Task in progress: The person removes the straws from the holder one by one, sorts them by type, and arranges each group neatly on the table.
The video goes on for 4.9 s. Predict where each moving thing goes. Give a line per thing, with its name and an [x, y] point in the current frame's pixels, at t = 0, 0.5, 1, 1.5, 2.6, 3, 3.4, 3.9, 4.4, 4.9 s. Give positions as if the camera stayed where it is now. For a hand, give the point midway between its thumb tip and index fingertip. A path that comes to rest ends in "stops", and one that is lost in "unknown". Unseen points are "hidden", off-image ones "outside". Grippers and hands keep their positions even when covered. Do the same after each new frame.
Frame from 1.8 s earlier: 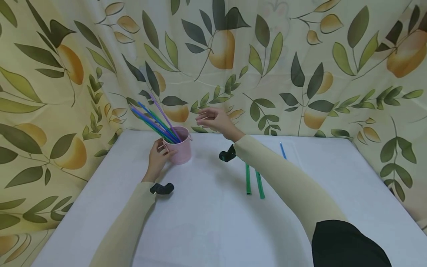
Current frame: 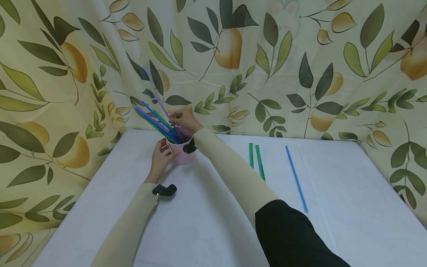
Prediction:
purple straw: [167, 116] [170, 109] [172, 102] [172, 94] [207, 116] [232, 126] [262, 126] [293, 135] [307, 152] [311, 167]
right hand: [177, 119] [179, 111] [178, 100] [177, 91] [212, 111] [237, 119] [265, 117] [297, 125] [311, 143] [314, 154]

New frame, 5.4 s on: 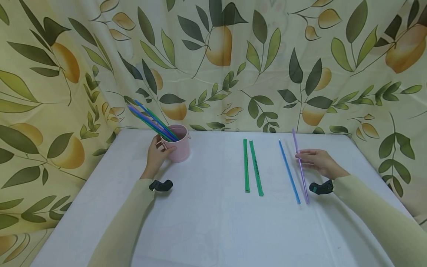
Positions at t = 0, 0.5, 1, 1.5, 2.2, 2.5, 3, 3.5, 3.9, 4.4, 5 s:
purple straw: [301, 167] [298, 169] [296, 169] [290, 172] stops
right hand: [304, 155] [300, 159] [299, 160] [302, 157] [295, 135] [284, 123] [246, 109] [204, 104] [183, 110] [174, 119] [170, 127]

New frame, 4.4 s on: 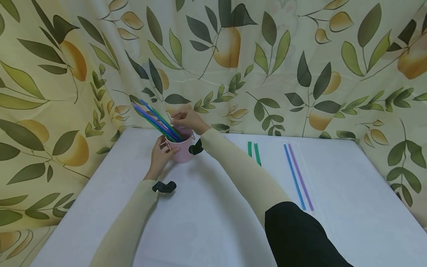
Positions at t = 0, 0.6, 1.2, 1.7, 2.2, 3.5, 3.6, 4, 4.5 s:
green wrapped straw: [167, 125] [167, 128] [166, 126] [168, 114] [176, 103] [210, 107] [216, 111] [240, 124] [257, 143]
right hand: [179, 120] [175, 127] [174, 127] [175, 113] [183, 97] [217, 101] [224, 105] [247, 116] [264, 134]

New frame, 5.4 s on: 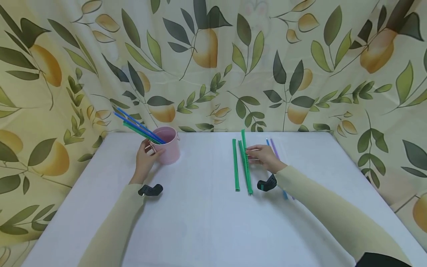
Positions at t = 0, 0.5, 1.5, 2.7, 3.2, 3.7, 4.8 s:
green wrapped straw: [247, 162] [242, 163] [240, 162] [235, 162] stops
right hand: [254, 151] [249, 154] [249, 154] [240, 138] [212, 127] [181, 118] [158, 134]

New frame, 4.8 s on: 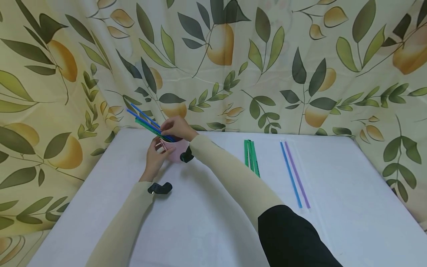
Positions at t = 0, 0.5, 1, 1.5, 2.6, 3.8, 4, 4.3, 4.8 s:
blue straw: [153, 128] [153, 126] [152, 125] [155, 120] [167, 93] [243, 153] [261, 153] [285, 157] [304, 164]
right hand: [169, 132] [169, 131] [167, 129] [167, 126] [176, 101] [248, 152] [266, 153] [290, 154] [308, 160]

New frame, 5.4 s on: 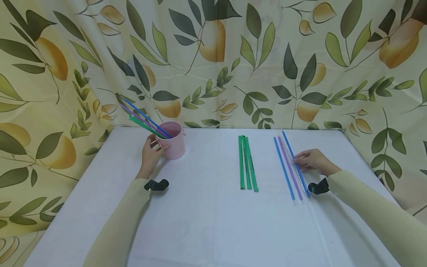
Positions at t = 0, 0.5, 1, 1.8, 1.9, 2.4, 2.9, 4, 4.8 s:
right hand: [302, 160] [301, 162] [302, 162] [303, 149] [301, 145] [278, 124] [239, 111] [168, 128] [166, 136]

